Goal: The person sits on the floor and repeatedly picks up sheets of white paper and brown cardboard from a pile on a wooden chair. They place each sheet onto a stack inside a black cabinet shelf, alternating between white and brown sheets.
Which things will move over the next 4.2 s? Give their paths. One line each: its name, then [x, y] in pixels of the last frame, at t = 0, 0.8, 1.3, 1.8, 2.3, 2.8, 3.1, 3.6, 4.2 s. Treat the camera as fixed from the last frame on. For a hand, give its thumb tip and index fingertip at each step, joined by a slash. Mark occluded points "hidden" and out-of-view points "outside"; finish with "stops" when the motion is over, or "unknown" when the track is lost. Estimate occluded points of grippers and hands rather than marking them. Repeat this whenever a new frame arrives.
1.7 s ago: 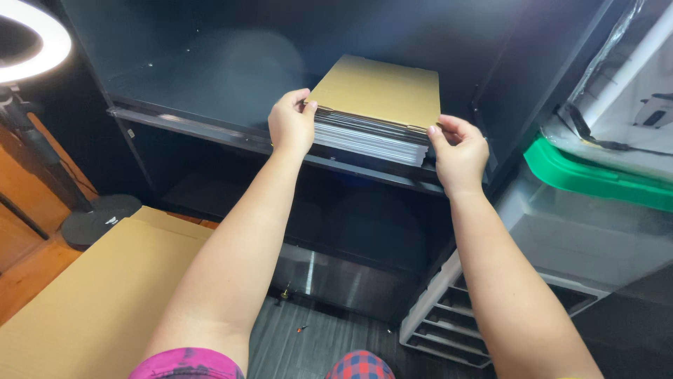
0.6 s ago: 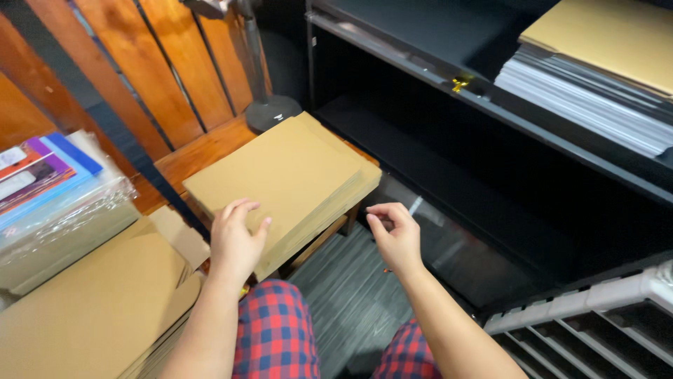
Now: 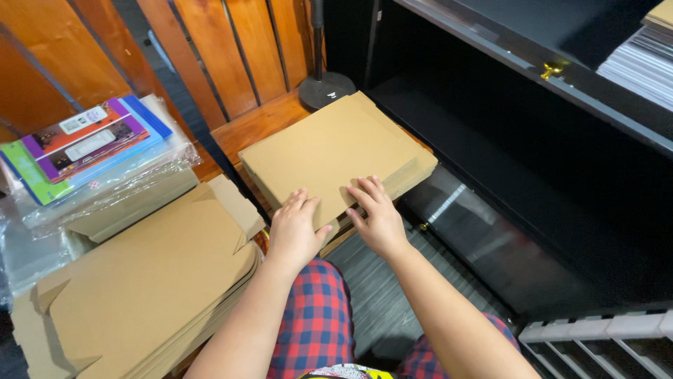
left hand: [329, 230]/[318, 200] [327, 232]/[316, 201] [292, 183]/[282, 170] [267, 163]/[252, 150] [274, 184]/[256, 172] [304, 222]/[282, 207] [314, 230]/[285, 204] [311, 225]/[286, 203] [304, 210]/[282, 196]
right hand: [348, 211]/[348, 188] [343, 214]/[347, 189] [352, 208]/[361, 192] [327, 232]/[351, 206] [342, 227]/[369, 204] [391, 201]/[401, 186] [396, 201]/[402, 187] [396, 201]/[405, 188] [401, 191]/[408, 178]

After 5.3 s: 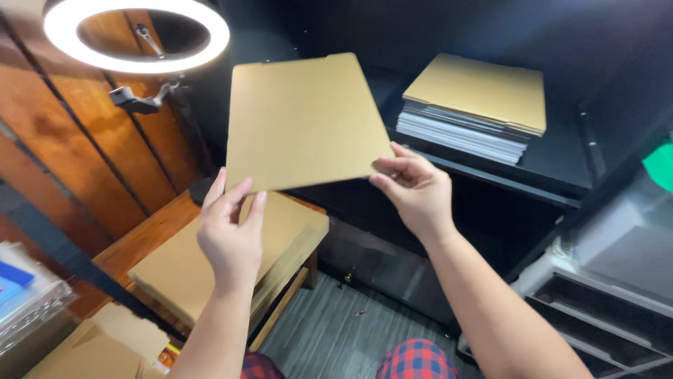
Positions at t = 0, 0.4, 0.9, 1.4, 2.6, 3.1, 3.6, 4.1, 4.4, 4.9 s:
brown cardboard sheet: [303, 119] [423, 57] [482, 61] [478, 80] [473, 87] stops
left hand: [261, 195]/[246, 182] [364, 112]/[355, 96] [425, 96]/[407, 70] [426, 104]/[413, 83] [423, 105]/[408, 88] [422, 105]/[408, 88] [417, 104]/[401, 83] stops
right hand: [372, 178]/[383, 160] [481, 121]/[499, 107] [524, 113]/[543, 104] [515, 122]/[533, 115] [515, 128]/[536, 117] [519, 130]/[540, 115] [519, 131]/[545, 112] [524, 129]/[542, 114] stops

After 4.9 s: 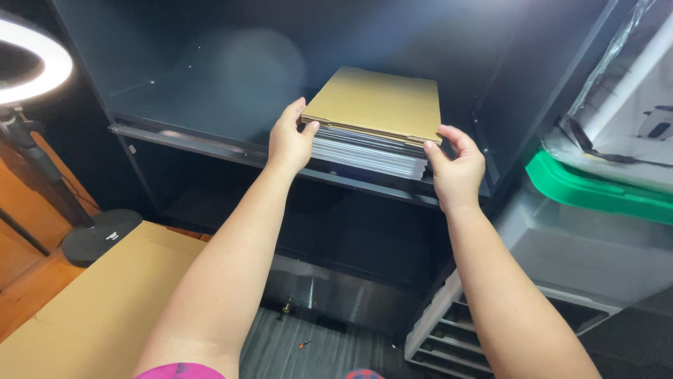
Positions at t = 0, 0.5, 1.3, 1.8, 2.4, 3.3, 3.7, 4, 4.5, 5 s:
brown cardboard sheet: [377, 102] [313, 110] stops
brown cardboard sheet: [100, 305] [100, 305] [100, 305] [100, 305] [100, 305] [103, 315] [106, 317] stops
left hand: [316, 123]/[302, 100] [252, 263]/[238, 237] outside/[108, 371] outside/[102, 373] outside/[104, 376] outside outside outside outside outside
right hand: [426, 144]/[441, 127] [350, 215]/[352, 211] [201, 325]/[197, 314] [149, 377]/[137, 354] [155, 375]/[141, 353] [144, 375]/[171, 334] [145, 375]/[174, 332] [153, 378]/[189, 321] [199, 328]/[202, 311] [205, 322]/[218, 296]

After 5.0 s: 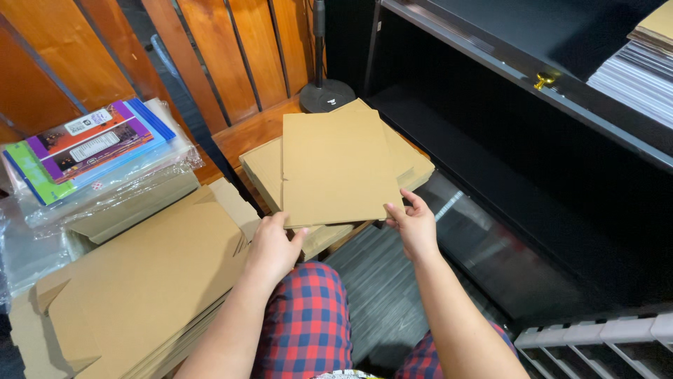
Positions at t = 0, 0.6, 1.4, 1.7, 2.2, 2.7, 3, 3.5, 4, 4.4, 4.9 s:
brown cardboard sheet: [338, 166] [338, 165] [354, 120] [415, 68] outside outside outside outside outside outside outside
left hand: [304, 232]/[285, 216] [302, 225]/[281, 207] [307, 196]/[288, 171] [353, 152]/[334, 116] [526, 70]/[519, 37] [649, 51]/[641, 32] [649, 54]/[640, 37] [647, 36]/[648, 16] [651, 30]/[648, 13] [661, 29]/[653, 13] [662, 28]/[654, 15]
right hand: [390, 205]/[403, 190] [395, 208]/[401, 195] [425, 170]/[429, 151] [500, 142]/[504, 117] outside outside outside outside outside outside outside

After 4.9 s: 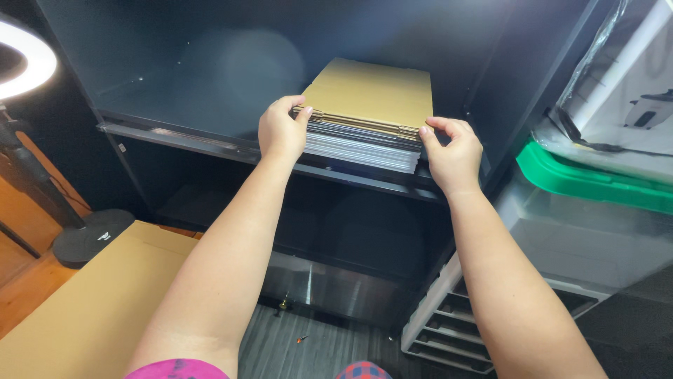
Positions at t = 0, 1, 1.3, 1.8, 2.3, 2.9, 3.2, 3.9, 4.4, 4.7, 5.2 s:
brown cardboard sheet: [371, 92] [203, 146] stops
brown cardboard sheet: [93, 305] [93, 305] [93, 305] [93, 305] [93, 305] [93, 305] [93, 305] [93, 305] [93, 305] [93, 305] [116, 309]
left hand: [309, 108]/[302, 101] [142, 337]/[134, 323] outside/[98, 368] outside/[101, 378] outside/[104, 377] outside/[103, 376] outside/[102, 376] outside/[101, 375] outside/[100, 376] outside/[12, 370] outside
right hand: [425, 128]/[430, 119] [293, 247]/[289, 244] [230, 287]/[224, 285] [162, 367]/[157, 346] [147, 378]/[138, 346] [147, 378]/[139, 346] [147, 378]/[139, 347] [147, 378]/[139, 347] outside/[146, 351] outside/[172, 343] outside/[149, 375]

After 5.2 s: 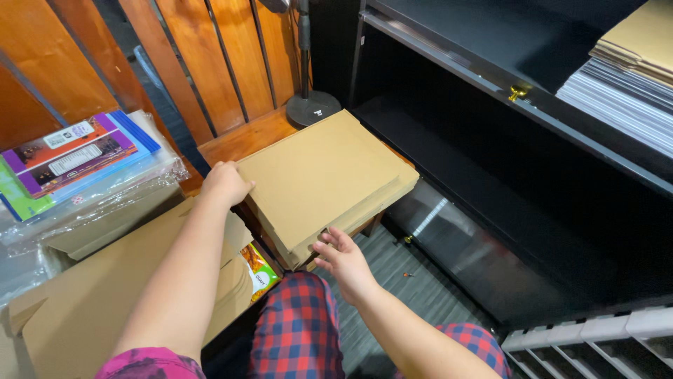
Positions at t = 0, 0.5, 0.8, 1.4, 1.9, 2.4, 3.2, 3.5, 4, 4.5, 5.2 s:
brown cardboard sheet: [316, 173] [319, 174] [322, 170] [332, 171] [326, 173] [327, 173] [327, 173] [332, 153] [428, 82] [643, 37] outside
left hand: [252, 183]/[237, 171] [252, 180]/[234, 170] [261, 191]/[243, 183] [299, 233]/[277, 211] [317, 234]/[299, 209] [317, 236]/[299, 210] [310, 225]/[288, 203] [299, 211]/[272, 187] [382, 172]/[350, 123] [547, 90]/[523, 41] [620, 63]/[597, 30]
right hand: [315, 244]/[332, 231] [317, 240]/[339, 223] [334, 236]/[361, 214] [380, 217]/[389, 200] [383, 211]/[388, 198] [383, 214]/[389, 199] [386, 210]/[388, 199] [398, 195]/[398, 181] [533, 147]/[531, 123] outside outside

